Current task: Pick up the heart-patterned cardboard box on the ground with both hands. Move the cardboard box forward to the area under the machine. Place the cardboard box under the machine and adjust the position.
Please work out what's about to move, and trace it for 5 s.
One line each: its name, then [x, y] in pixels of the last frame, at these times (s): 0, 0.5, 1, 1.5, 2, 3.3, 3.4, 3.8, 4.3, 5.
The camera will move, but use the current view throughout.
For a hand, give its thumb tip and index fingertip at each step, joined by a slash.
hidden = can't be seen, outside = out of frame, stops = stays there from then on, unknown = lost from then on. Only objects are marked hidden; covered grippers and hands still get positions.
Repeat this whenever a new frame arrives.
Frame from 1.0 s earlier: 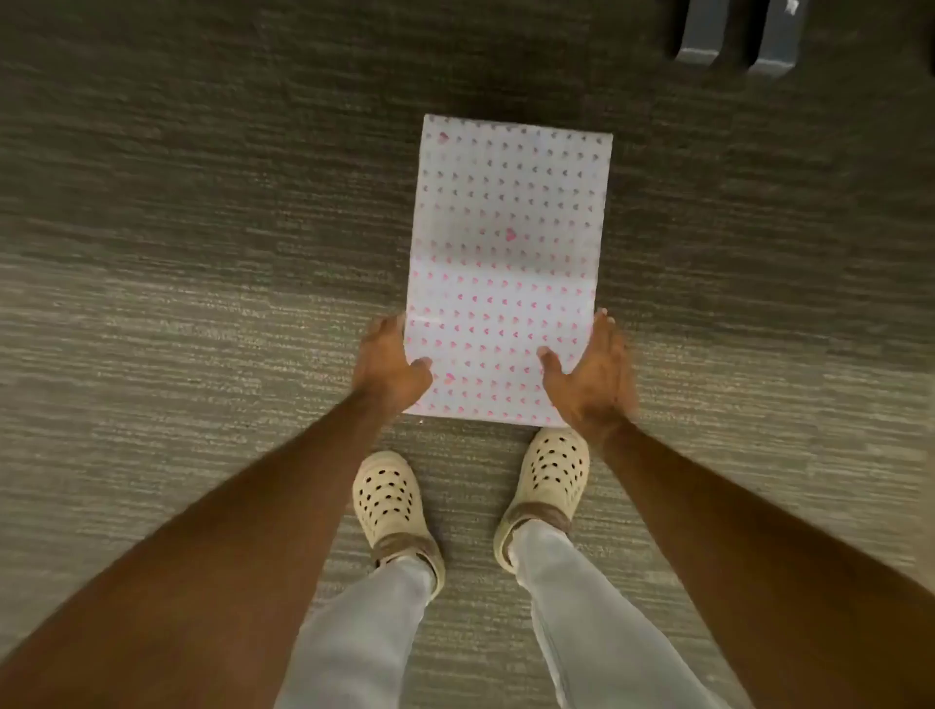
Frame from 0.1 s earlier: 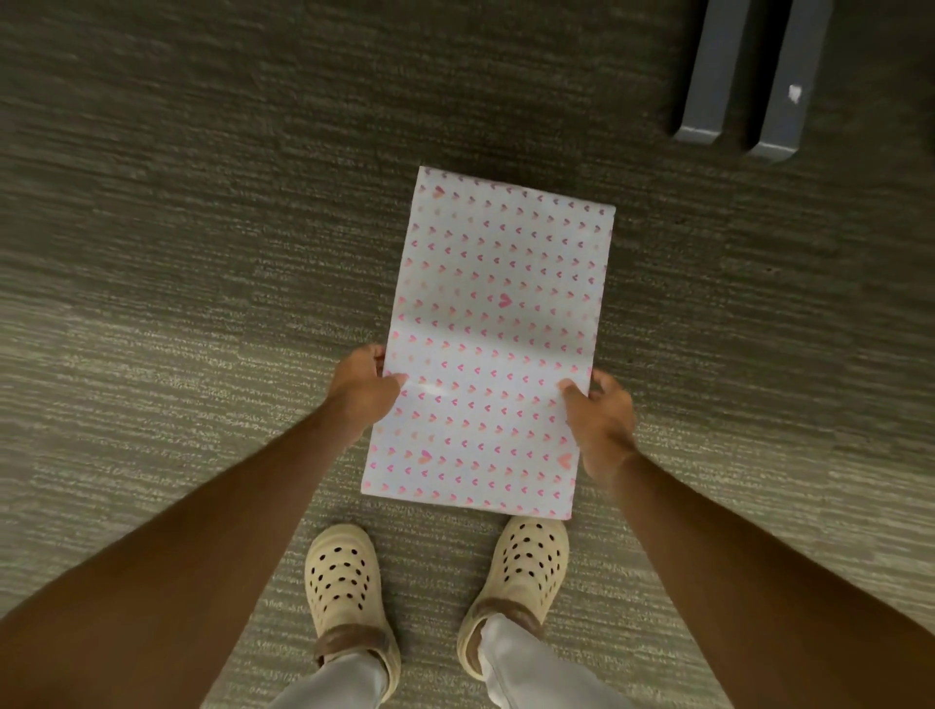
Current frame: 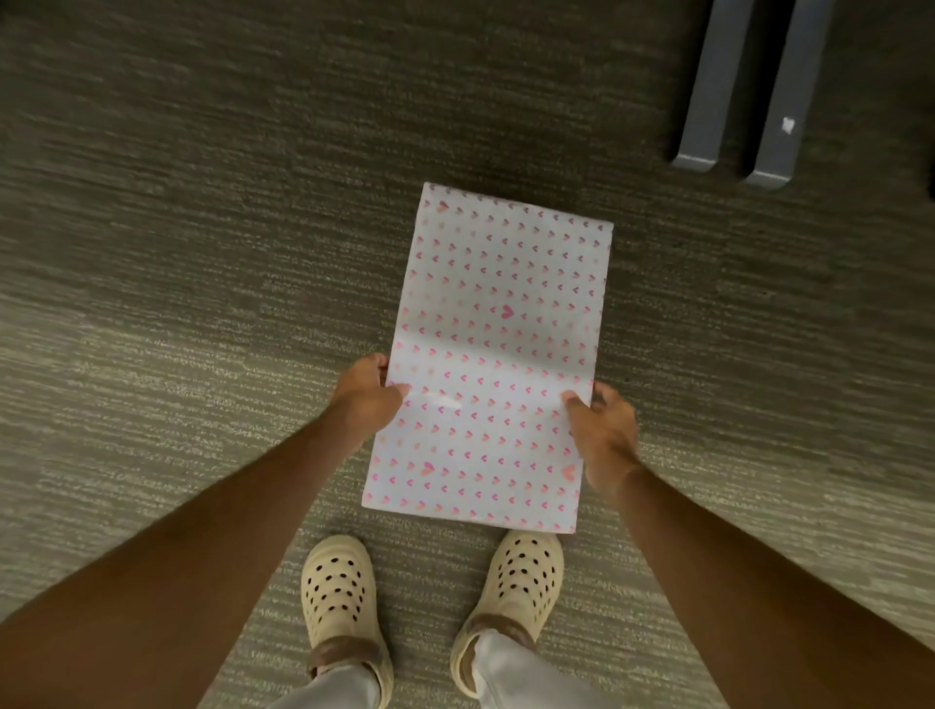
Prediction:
heart-patterned cardboard box: [494, 357] [514, 269] [509, 133] [537, 38] outside outside outside outside outside outside
left hand: [405, 382]/[400, 370] [415, 290]/[407, 274] [414, 149]/[411, 142] [457, 48]/[456, 42] outside outside outside outside outside outside
right hand: [566, 387]/[573, 382] [599, 291]/[601, 292] [603, 140]/[612, 144] [623, 38]/[630, 49] outside outside outside outside outside outside

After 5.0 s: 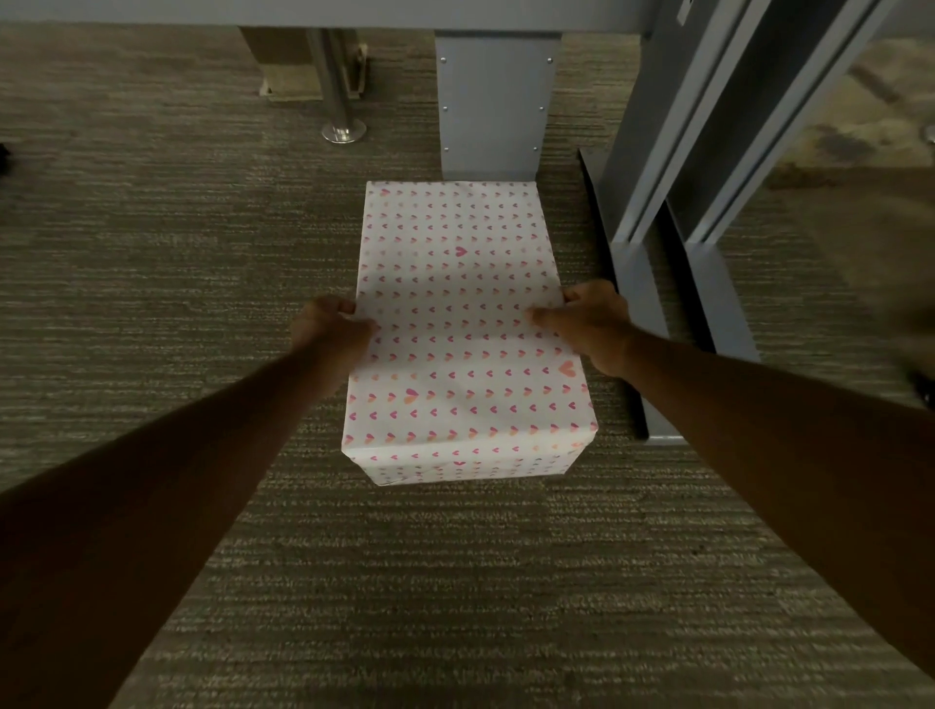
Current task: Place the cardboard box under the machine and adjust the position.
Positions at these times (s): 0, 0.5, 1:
heart-patterned cardboard box: [463, 330] [530, 297] [567, 297]
right hand: [524, 312]/[547, 306] [587, 287]/[605, 285] [621, 286]/[638, 281]

